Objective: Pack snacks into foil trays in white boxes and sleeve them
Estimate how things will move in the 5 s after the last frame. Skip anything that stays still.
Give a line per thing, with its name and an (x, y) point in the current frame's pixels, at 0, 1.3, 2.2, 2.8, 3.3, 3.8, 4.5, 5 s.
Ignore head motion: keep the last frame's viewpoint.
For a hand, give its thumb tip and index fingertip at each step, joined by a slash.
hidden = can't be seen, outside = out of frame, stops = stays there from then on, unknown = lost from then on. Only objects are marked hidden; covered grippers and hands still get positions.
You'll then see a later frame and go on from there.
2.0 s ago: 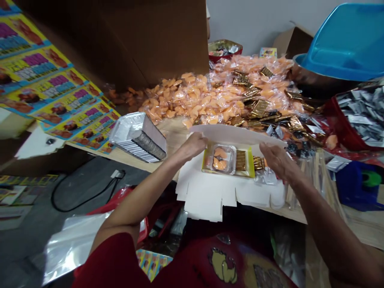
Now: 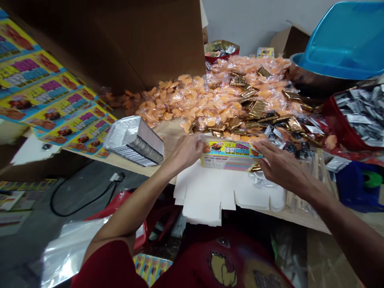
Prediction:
left hand: (200, 143)/(206, 142) (207, 156)/(209, 130) (214, 154)/(222, 147) (236, 159)/(240, 151) (237, 161)/(243, 152) (239, 163)/(244, 154) (237, 167)/(241, 163) (247, 159)/(241, 155)
right hand: (258, 157)/(250, 145) (255, 160)/(249, 145) (256, 160)/(244, 150) outside/(383, 190) outside unknown

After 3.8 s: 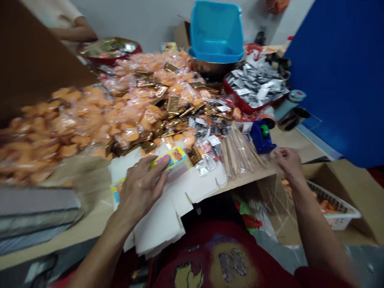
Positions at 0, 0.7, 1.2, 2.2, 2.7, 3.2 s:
yellow and blue printed snack box: (153, 174) (145, 179) (145, 174) (157, 172) (146, 180) (141, 185)
left hand: (166, 171)/(169, 159) (164, 177)/(167, 171) (172, 163)/(166, 161) (173, 165)/(181, 155) (135, 195)/(138, 187) (134, 200)/(139, 194)

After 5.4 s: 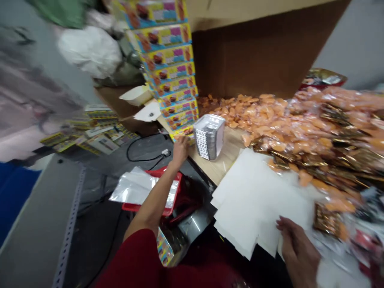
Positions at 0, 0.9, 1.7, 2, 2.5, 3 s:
right hand: (282, 230)/(281, 220) (269, 215)/(265, 199) (289, 202)/(288, 188) stops

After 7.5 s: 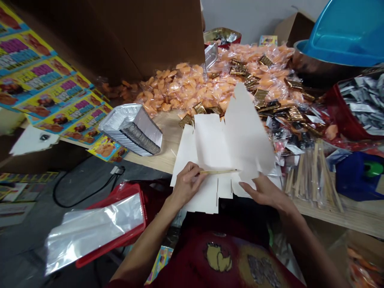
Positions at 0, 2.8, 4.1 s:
white folding box with yellow flaps: (225, 156) (208, 151) (219, 154)
left hand: (204, 172)/(205, 174) (197, 149)/(192, 135) (195, 157)/(193, 153)

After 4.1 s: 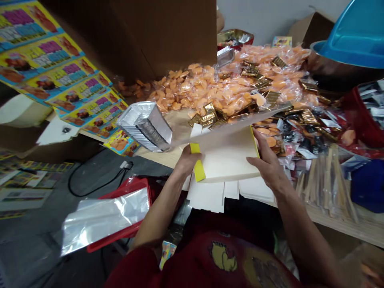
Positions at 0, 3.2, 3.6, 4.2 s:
white folding box with yellow flaps: (227, 154) (275, 153) stops
right hand: (247, 156)/(252, 129) (314, 154)/(306, 149) (314, 147)/(306, 146) (325, 145)/(316, 137)

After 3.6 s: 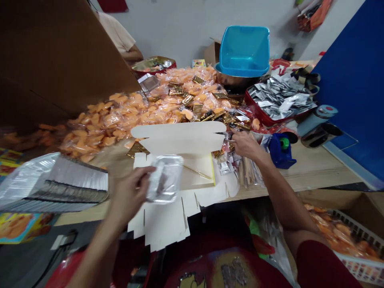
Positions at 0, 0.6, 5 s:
small foil tray: hidden (184, 171) (182, 180)

